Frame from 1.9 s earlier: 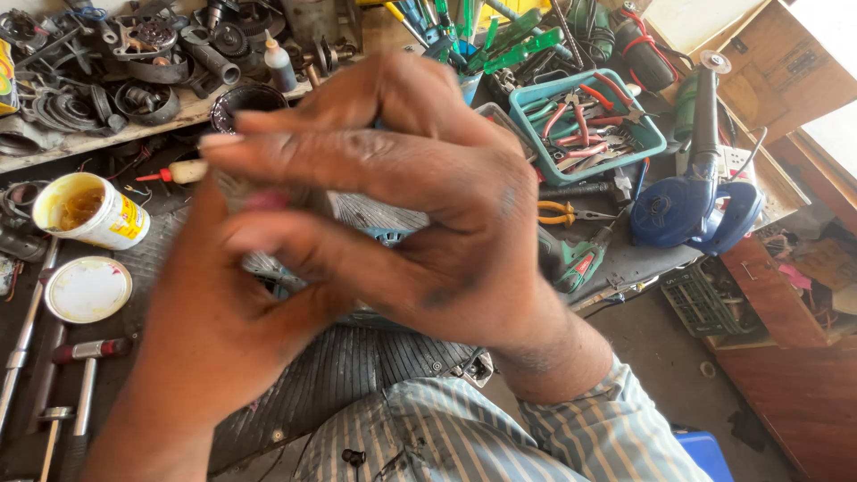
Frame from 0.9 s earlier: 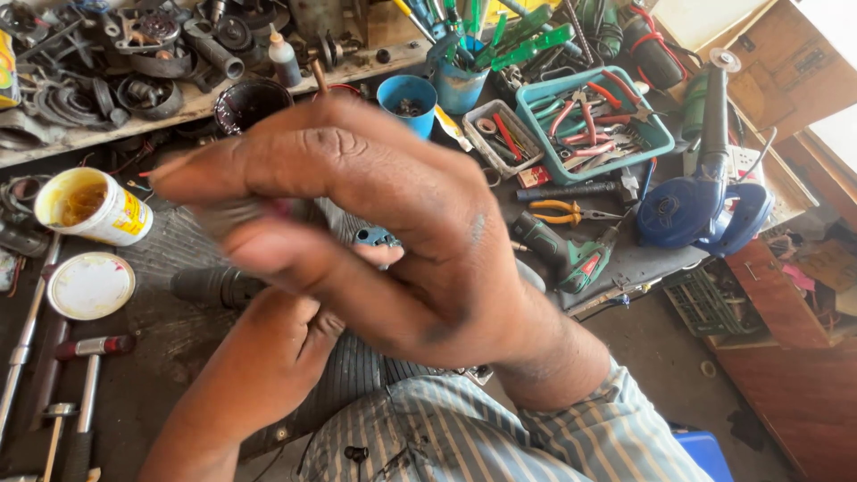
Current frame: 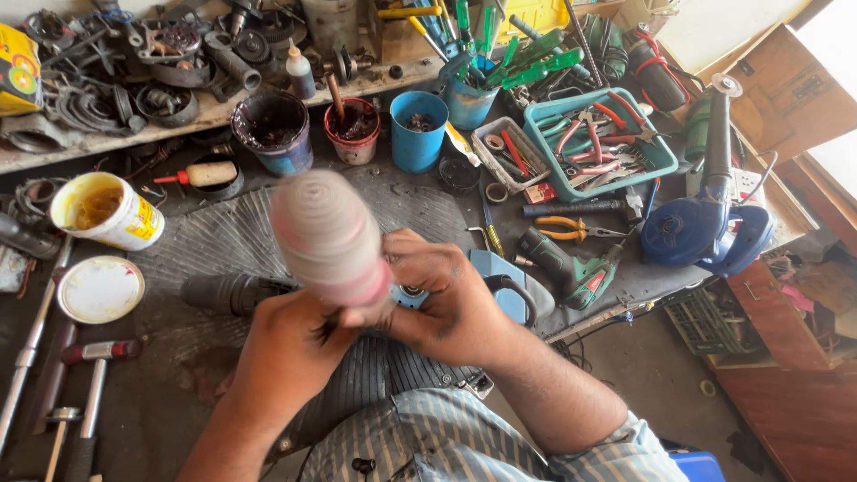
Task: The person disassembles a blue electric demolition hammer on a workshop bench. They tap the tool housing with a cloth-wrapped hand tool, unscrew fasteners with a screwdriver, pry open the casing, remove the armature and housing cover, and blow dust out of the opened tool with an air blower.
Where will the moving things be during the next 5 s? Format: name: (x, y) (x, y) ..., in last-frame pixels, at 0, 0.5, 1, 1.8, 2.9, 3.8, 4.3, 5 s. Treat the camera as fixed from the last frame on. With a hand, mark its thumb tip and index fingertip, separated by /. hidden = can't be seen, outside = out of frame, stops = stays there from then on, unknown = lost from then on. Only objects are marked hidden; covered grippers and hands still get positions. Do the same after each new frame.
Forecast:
screwdriver with pink and grey cloth-wrapped handle: (337, 252) (306, 249) (294, 240) (664, 157) (678, 319) (268, 179) (227, 249) (360, 220)
left hand: (364, 316)/(356, 305) (363, 310)/(345, 294) (373, 329)/(355, 303) (349, 311)/(337, 313) (472, 235)/(467, 222) (326, 272)/(341, 271) (325, 353)/(344, 339) (441, 321)/(424, 332)
right hand: (353, 325)/(345, 293) (350, 317)/(343, 293) (358, 301)/(348, 291) (639, 235)/(623, 231) (700, 350)/(645, 318) (502, 257)/(502, 247) (502, 260)/(494, 256) (463, 152)/(466, 130)

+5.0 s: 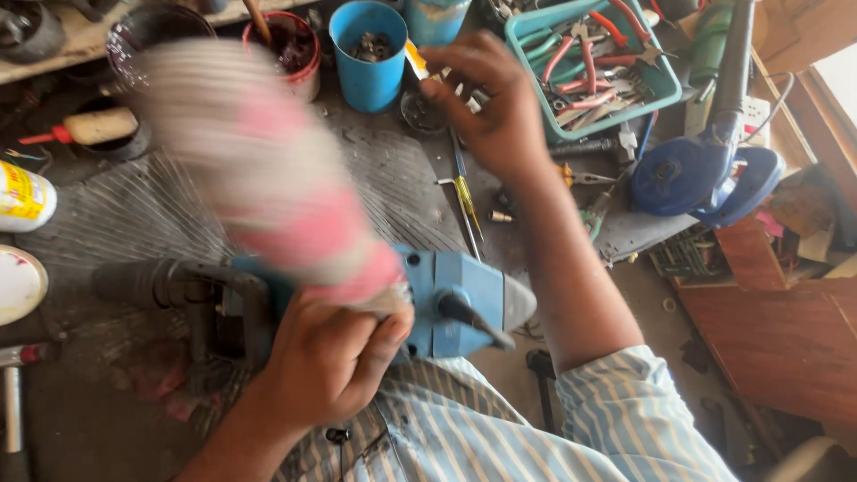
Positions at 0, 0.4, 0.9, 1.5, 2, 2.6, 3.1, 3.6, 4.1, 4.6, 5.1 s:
screwdriver with pink and grey cloth-wrapped handle: (295, 201) (387, 245) (346, 221) (453, 274) outside (415, 365) (549, 334) (471, 298) (421, 360) (458, 266) (465, 309)
blue electric demolition hammer: (341, 301) (341, 301) (341, 301) (294, 308) (297, 298) (271, 290) (305, 285) (304, 290) (301, 292) (295, 339) (295, 339)
left hand: (405, 324)/(387, 330) (415, 332)/(425, 310) (412, 301)/(415, 296) (436, 305)/(434, 283) (428, 331)/(442, 228) (439, 335)/(454, 246) (428, 320)/(467, 230) (431, 315)/(448, 232) (431, 312)/(430, 230) (455, 302)/(459, 270) (445, 310)/(437, 311)
right hand: (430, 88)/(431, 59) (602, 222)/(505, 141) (255, 335)/(230, 200) (482, 288)/(479, 210) unknown

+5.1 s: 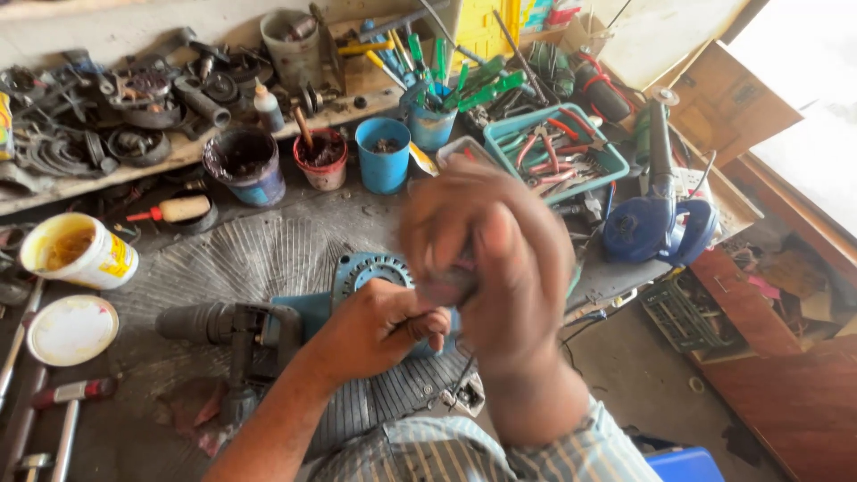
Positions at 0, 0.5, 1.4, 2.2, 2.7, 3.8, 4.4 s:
screwdriver with pink and grey cloth-wrapped handle: (449, 274) (462, 241) (456, 256) (441, 241) (455, 243) (441, 234) (435, 235)
left hand: (443, 321)/(438, 327) (445, 324)/(438, 322) (429, 318)/(434, 310) (433, 317)/(444, 312) (432, 316)/(438, 312) (428, 319)/(430, 312) (424, 319)/(441, 316)
right hand: (489, 213)/(420, 246) (456, 275)/(445, 219) (530, 209)/(436, 230) (516, 167)/(411, 209) (534, 167)/(431, 204) (528, 153)/(416, 212) (550, 209)/(407, 179)

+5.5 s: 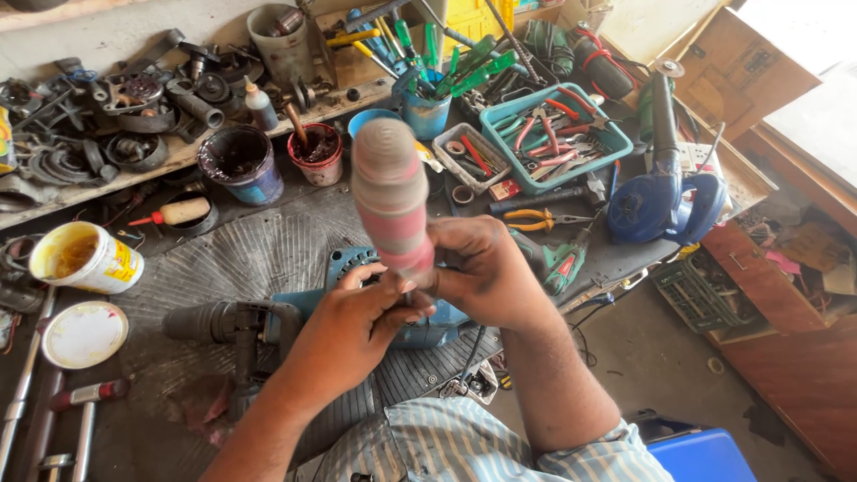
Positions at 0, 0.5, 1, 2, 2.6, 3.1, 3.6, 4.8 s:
screwdriver with pink and grey cloth-wrapped handle: (395, 212) (416, 198) (436, 196) (437, 187) (426, 207) (433, 215) (438, 209) (440, 217)
left hand: (419, 314)/(421, 273) (433, 328)/(422, 273) (413, 341)/(408, 312) (413, 334)/(412, 306) (410, 326)/(408, 303) (408, 324)/(406, 302) (407, 339)/(417, 286) (415, 329)/(410, 305)
right hand: (401, 285)/(398, 266) (412, 294)/(398, 268) (420, 280)/(402, 262) (418, 276)/(405, 246) (413, 288)/(405, 265) (415, 289)/(407, 264) (418, 286)/(410, 262) (418, 298)/(414, 272)

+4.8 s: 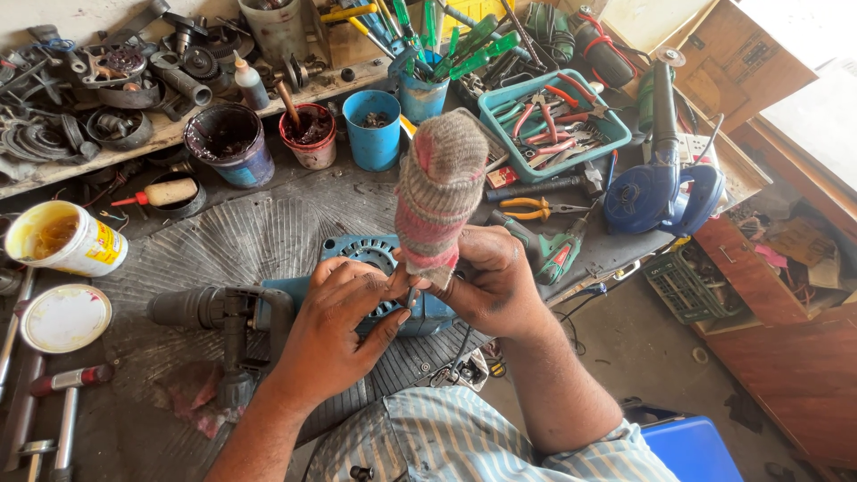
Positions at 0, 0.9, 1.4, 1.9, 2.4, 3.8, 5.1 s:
screwdriver with pink and grey cloth-wrapped handle: (438, 204) (433, 217) (426, 207) (432, 161) (321, 83) (289, 104) (349, 124)
left hand: (409, 317)/(405, 292) (409, 315)/(415, 282) (405, 332)/(407, 289) (393, 296)/(398, 269) (350, 233)/(345, 221) (405, 338)/(386, 247) (388, 306)/(374, 227)
right hand: (414, 285)/(410, 260) (412, 299)/(413, 266) (416, 288)/(410, 258) (396, 255)/(393, 231) (258, 104)/(279, 7) outside/(304, 43) (335, 27)/(330, 79)

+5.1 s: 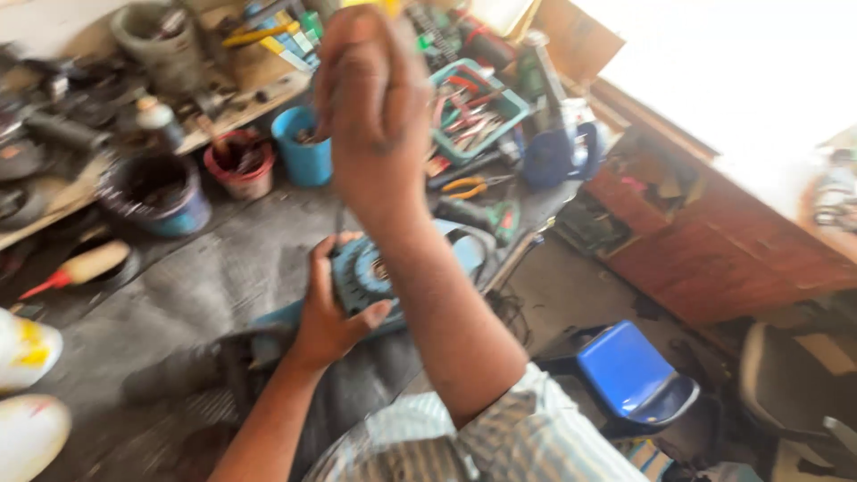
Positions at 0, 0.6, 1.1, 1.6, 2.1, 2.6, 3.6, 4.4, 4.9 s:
screwdriver with pink and grey cloth-wrapped handle: (341, 141) (284, 131) (297, 152) (309, 170) (316, 145) (322, 149) (361, 183) (311, 133) (307, 132)
left hand: (385, 304)/(344, 237) (365, 311)/(322, 244) (360, 319)/(307, 249) (380, 315)/(334, 248) (385, 313)/(339, 245) (381, 311)/(336, 242) (379, 305)/(333, 236) (381, 312)/(336, 244) (376, 307)/(332, 238)
right hand: (316, 53)/(316, 102) outside/(217, 72) outside/(210, 46) (251, 80)/(247, 134) (319, 44)/(290, 89) (315, 58)/(322, 130) (385, 71)/(399, 121) (315, 49)/(313, 112) (312, 58)/(301, 98)

